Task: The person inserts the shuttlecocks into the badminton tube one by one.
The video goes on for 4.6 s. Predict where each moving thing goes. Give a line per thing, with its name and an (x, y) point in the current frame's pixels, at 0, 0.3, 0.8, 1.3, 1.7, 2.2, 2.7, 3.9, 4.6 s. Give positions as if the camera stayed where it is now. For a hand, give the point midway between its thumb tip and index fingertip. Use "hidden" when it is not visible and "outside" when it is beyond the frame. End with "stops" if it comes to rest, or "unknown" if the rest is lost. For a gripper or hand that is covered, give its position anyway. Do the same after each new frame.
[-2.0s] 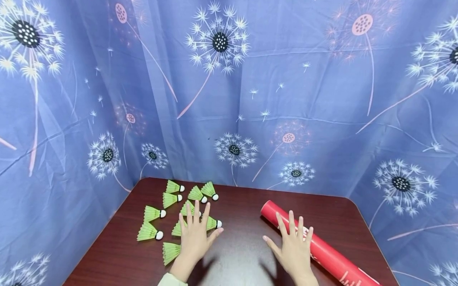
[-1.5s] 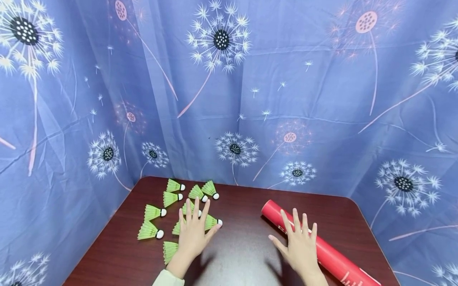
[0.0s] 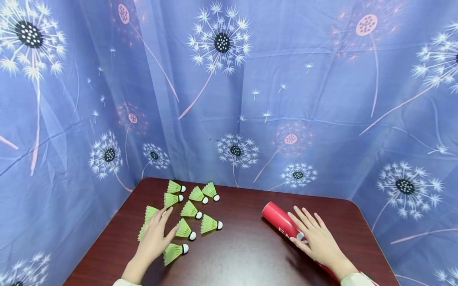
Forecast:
red badminton tube: (315, 246) (315, 246) (315, 246) (315, 246) (315, 246) (312, 240) (312, 240) (301, 239) (293, 245)
green shuttlecock: (175, 253) (175, 253) (175, 253) (176, 250) (175, 250) (175, 248) (173, 248) (183, 221) (196, 210)
left hand: (177, 217) (170, 226) (166, 241) (169, 253) (169, 253) (169, 254) (168, 252) (179, 225) (193, 214)
right hand: (292, 226) (294, 228) (292, 233) (291, 235) (292, 236) (291, 237) (293, 236) (280, 232) (270, 237)

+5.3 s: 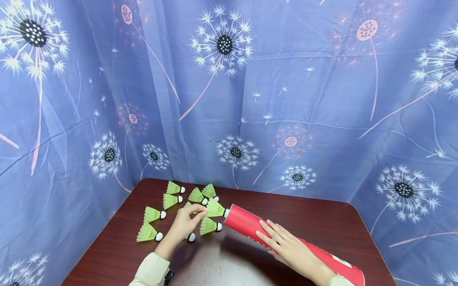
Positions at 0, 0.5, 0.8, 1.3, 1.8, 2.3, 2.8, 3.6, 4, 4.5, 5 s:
green shuttlecock: (216, 210) (223, 214) (225, 214) (226, 215) (226, 217) (227, 216) (227, 214) (229, 217) stops
left hand: (210, 213) (216, 218) (220, 219) (222, 222) (224, 225) (226, 226) (225, 224) (205, 218) (206, 226) stops

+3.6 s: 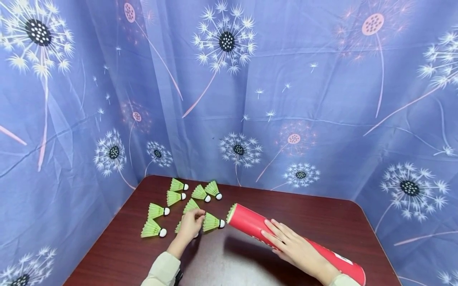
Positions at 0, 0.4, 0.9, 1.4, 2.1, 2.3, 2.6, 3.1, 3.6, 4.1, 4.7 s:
green shuttlecock: (213, 222) (213, 223) (213, 223) (212, 221) (213, 212) (216, 213) (222, 215) (222, 217) (223, 217) (222, 216) (226, 216)
left hand: (208, 215) (209, 223) (210, 224) (210, 224) (208, 215) (212, 216) (219, 219) (223, 220) (227, 222) (228, 225) (223, 220)

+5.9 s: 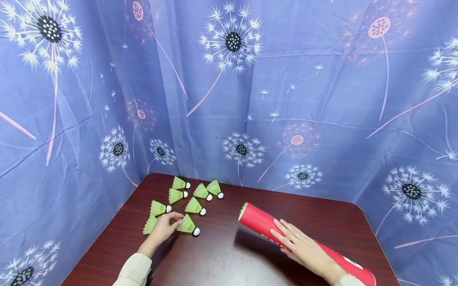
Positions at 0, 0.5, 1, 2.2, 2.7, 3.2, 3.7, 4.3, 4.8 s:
red badminton tube: (306, 245) (306, 247) (307, 248) (303, 249) (300, 249) (298, 249) stops
green shuttlecock: (188, 226) (189, 226) (189, 227) (202, 215) (217, 214) (224, 215) (228, 220) (233, 221) (235, 218)
left hand: (185, 220) (185, 222) (186, 223) (201, 213) (212, 211) (223, 213) (229, 217) (234, 221) (236, 221)

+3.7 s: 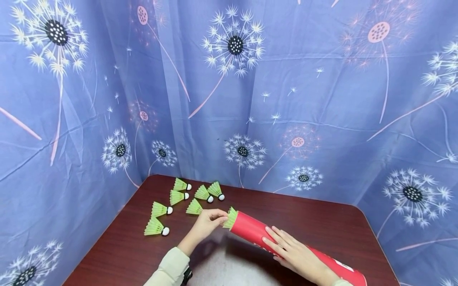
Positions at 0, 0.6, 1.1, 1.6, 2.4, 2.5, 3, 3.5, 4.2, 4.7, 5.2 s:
green shuttlecock: (155, 228) (155, 228) (155, 228) (155, 228) (155, 228) (155, 228) (155, 228) (160, 228) (163, 230) (167, 225) (172, 220)
left hand: (230, 219) (235, 222) (237, 223) (232, 220) (174, 200) (168, 201) (153, 212) (152, 222) (155, 224) (160, 221) (164, 216)

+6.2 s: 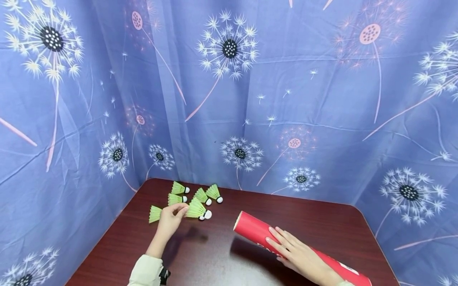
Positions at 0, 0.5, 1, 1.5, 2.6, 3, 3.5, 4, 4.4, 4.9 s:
green shuttlecock: (198, 210) (212, 211) (222, 214) (229, 217) (232, 220) (233, 220) (233, 221) hidden hidden hidden
left hand: (191, 208) (204, 209) (215, 213) (224, 218) (232, 223) (233, 225) (232, 224) (215, 216) (197, 205) (188, 204)

